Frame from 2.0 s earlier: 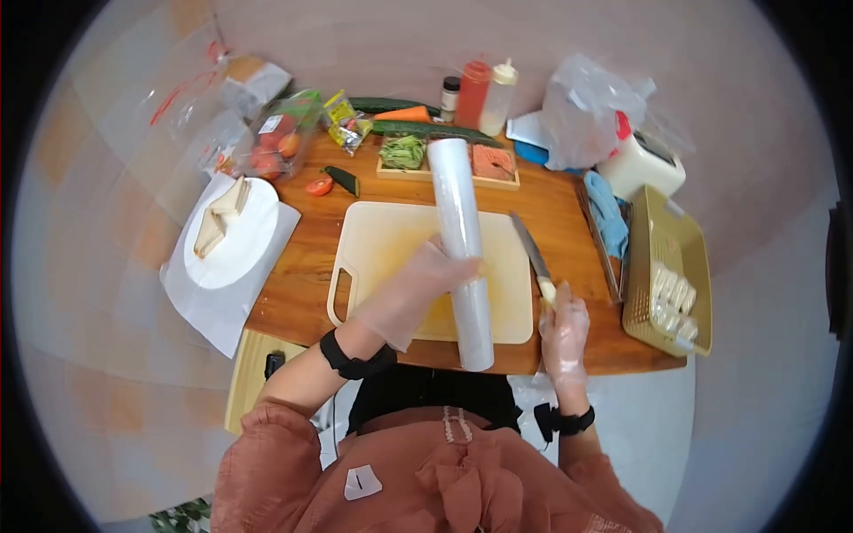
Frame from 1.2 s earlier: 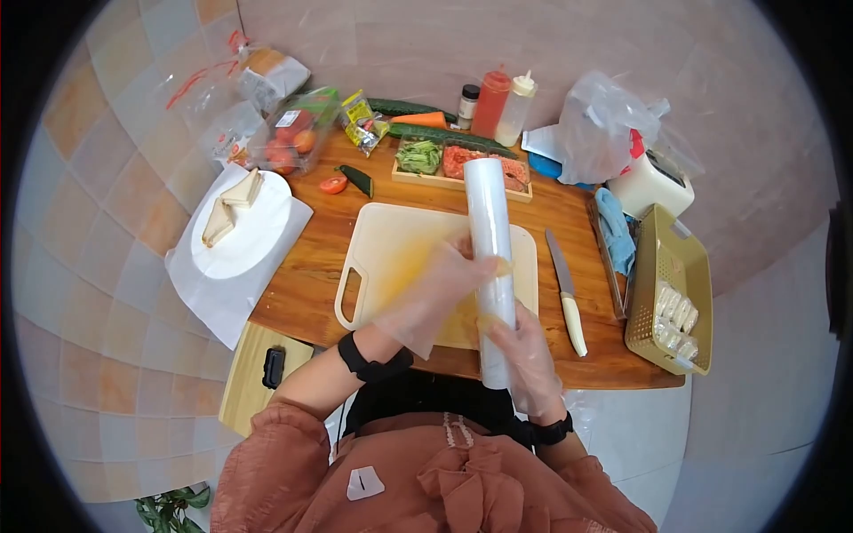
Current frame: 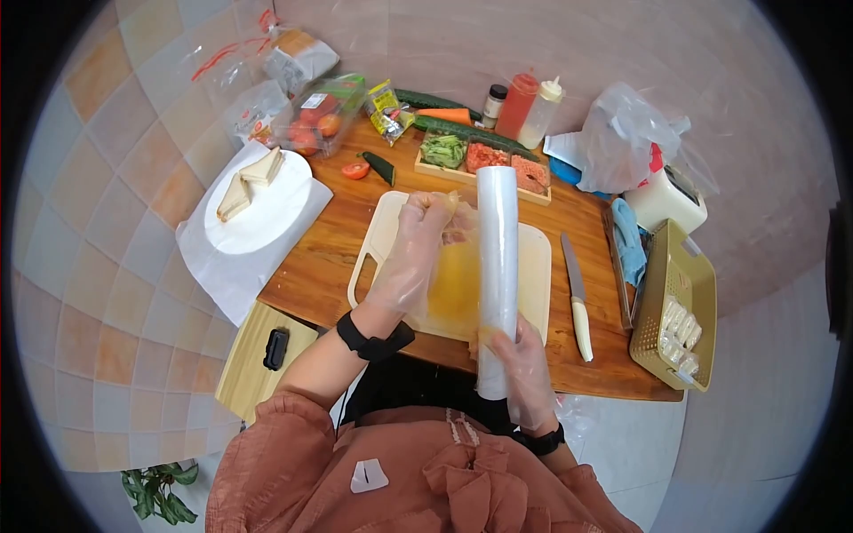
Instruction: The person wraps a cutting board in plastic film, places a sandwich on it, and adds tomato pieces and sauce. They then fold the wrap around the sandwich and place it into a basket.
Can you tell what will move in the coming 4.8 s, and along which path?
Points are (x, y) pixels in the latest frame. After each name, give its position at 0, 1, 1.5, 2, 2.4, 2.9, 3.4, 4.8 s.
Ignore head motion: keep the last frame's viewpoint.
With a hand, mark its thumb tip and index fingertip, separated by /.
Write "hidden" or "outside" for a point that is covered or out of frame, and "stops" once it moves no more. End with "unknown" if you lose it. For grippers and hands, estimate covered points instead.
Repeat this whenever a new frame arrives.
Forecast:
roll of clear plastic wrap: (498, 280) (512, 280) (510, 277) (522, 277) (526, 276) (528, 276) (524, 278) (524, 295)
left hand: (446, 197)/(448, 205) (483, 170)/(477, 177) (526, 171)/(518, 179) (551, 168)/(538, 177) (569, 161)/(551, 172) (567, 144)/(558, 158) (561, 139)/(555, 141) (579, 83)/(565, 119)
right hand: (488, 334)/(485, 315) (505, 322)/(482, 320) (503, 320)/(477, 307) (508, 315)/(479, 298) (508, 309)/(478, 293) (507, 308)/(477, 288) (508, 299)/(471, 286) (498, 298)/(464, 291)

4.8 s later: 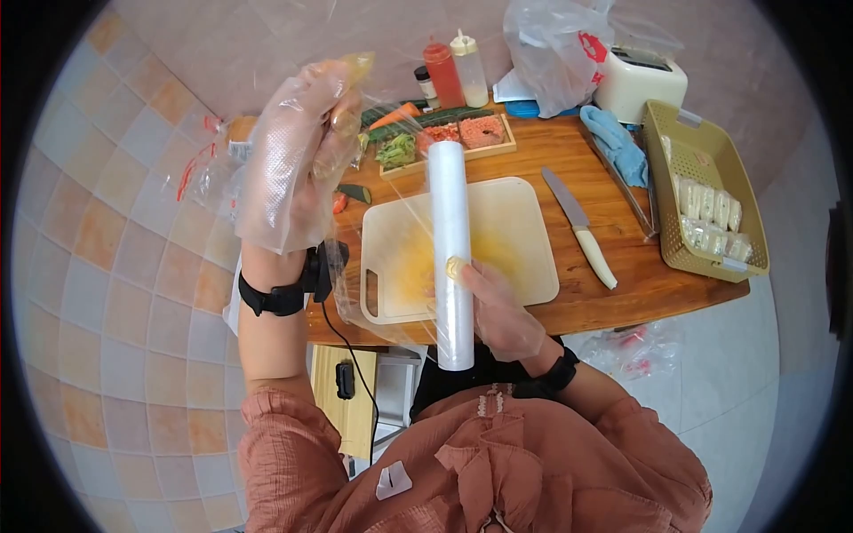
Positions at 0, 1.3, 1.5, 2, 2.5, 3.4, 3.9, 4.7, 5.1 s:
roll of clear plastic wrap: (452, 253) (493, 246) (506, 240) (504, 245) (541, 225) (564, 223) (557, 226) stops
left hand: (337, 64)/(350, 97) (295, 17)/(300, 35) outside/(296, 14) outside (234, 83)/(247, 84) (352, 188)/(354, 195) (363, 197)/(360, 196) (365, 204)/(359, 203) (348, 208)/(349, 204)
right hand: (460, 264)/(436, 269) (466, 260)/(450, 256) (483, 252)/(465, 243) (475, 259)/(457, 251) (516, 241)/(511, 236) (539, 237)/(569, 200) (529, 239)/(570, 193) (536, 246)/(550, 202) (440, 322)/(435, 298)

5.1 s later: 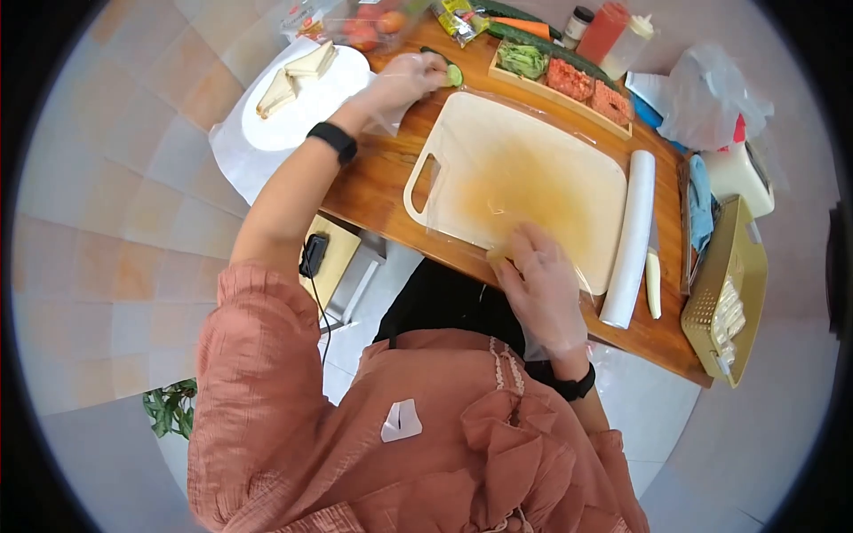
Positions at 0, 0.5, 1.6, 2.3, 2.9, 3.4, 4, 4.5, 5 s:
left hand: (447, 79)/(445, 76) (360, 214)/(363, 211) (436, 210)/(436, 202) (438, 183)/(428, 179) (442, 215)/(448, 197) (445, 198)/(444, 193) (449, 216)/(455, 198) (441, 201)/(444, 193) (440, 218)/(444, 204)
right hand: (504, 262)/(513, 234) (459, 262)/(467, 243) (470, 215)/(467, 207) (468, 220)/(468, 216) (474, 216)/(469, 213) stops

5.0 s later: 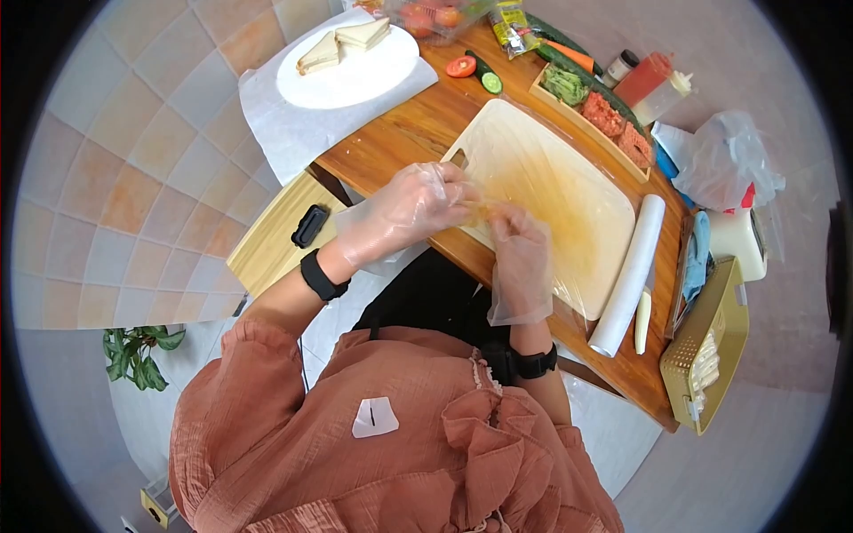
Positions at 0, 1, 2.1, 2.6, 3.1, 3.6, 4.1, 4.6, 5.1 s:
left hand: (462, 211)/(470, 199) (461, 205)/(464, 200) (452, 213)/(466, 189) (418, 178)/(427, 172) (460, 183)/(454, 174) (444, 176)/(437, 169) (440, 187)/(440, 171) (500, 160)/(508, 143) (475, 184)/(499, 146)
right hand: (491, 216)/(487, 210) (489, 222)/(486, 217) (487, 226)/(486, 219) (489, 225)/(487, 221) (488, 227)/(488, 224) (487, 230)/(487, 225) (477, 240)/(477, 238) (473, 241)/(478, 244) (494, 247)/(493, 243)

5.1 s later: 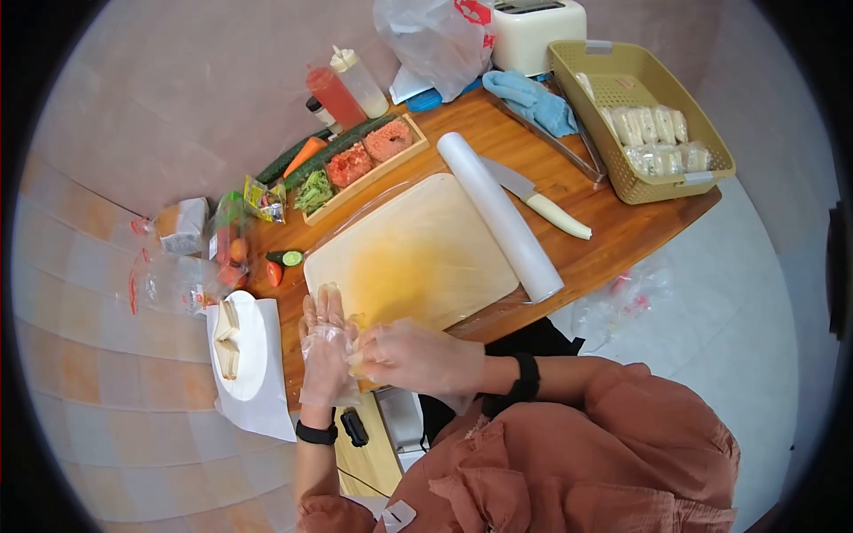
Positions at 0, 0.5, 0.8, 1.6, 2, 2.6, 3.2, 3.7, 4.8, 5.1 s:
roll of clear plastic wrap: (501, 215) (495, 205) (499, 202) (503, 199) (505, 200) (510, 196) (506, 198) (503, 203) (498, 209) (498, 209)
right hand: (370, 371)/(373, 366) (498, 282)/(501, 244) (509, 268)/(513, 227) (539, 248)/(538, 212) (546, 245)/(548, 215) (560, 239)/(559, 214) (557, 234)/(560, 211) (561, 235)/(559, 213) (575, 231)/(568, 215) (578, 233)/(569, 216)

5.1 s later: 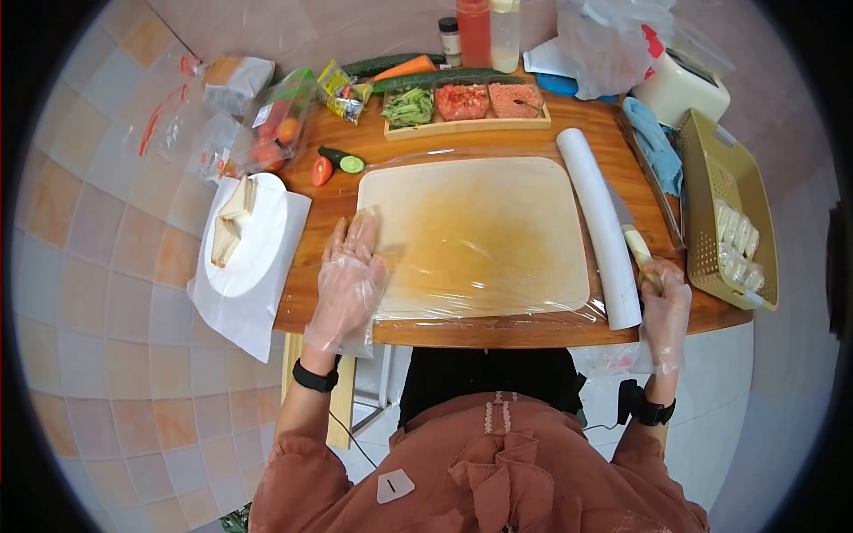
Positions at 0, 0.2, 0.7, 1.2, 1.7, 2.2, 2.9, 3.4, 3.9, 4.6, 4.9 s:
kitchen knife with cream handle: (629, 229) (626, 227) (629, 222) (645, 224) (656, 224) (505, 274) (566, 294) (691, 245) (648, 226) (614, 169) (612, 172)
left hand: (380, 262)/(372, 218) (377, 259)/(365, 217) (369, 262)/(355, 221) (330, 263)/(309, 231) (390, 315)/(395, 286) (544, 322)/(560, 314) (585, 333)/(594, 313) (550, 390)/(570, 371) (482, 167)/(501, 153) (499, 168)/(518, 153) (496, 168)/(516, 151)
right hand: (646, 285)/(648, 268) (648, 284)/(654, 265) (657, 280)/(662, 248) (670, 279)/(675, 251) (687, 290)/(673, 272) (578, 327)/(552, 323) (554, 345)/(591, 301) (674, 295)/(704, 268) (644, 257)/(656, 231) (632, 186)/(632, 169) (626, 184)/(626, 170)

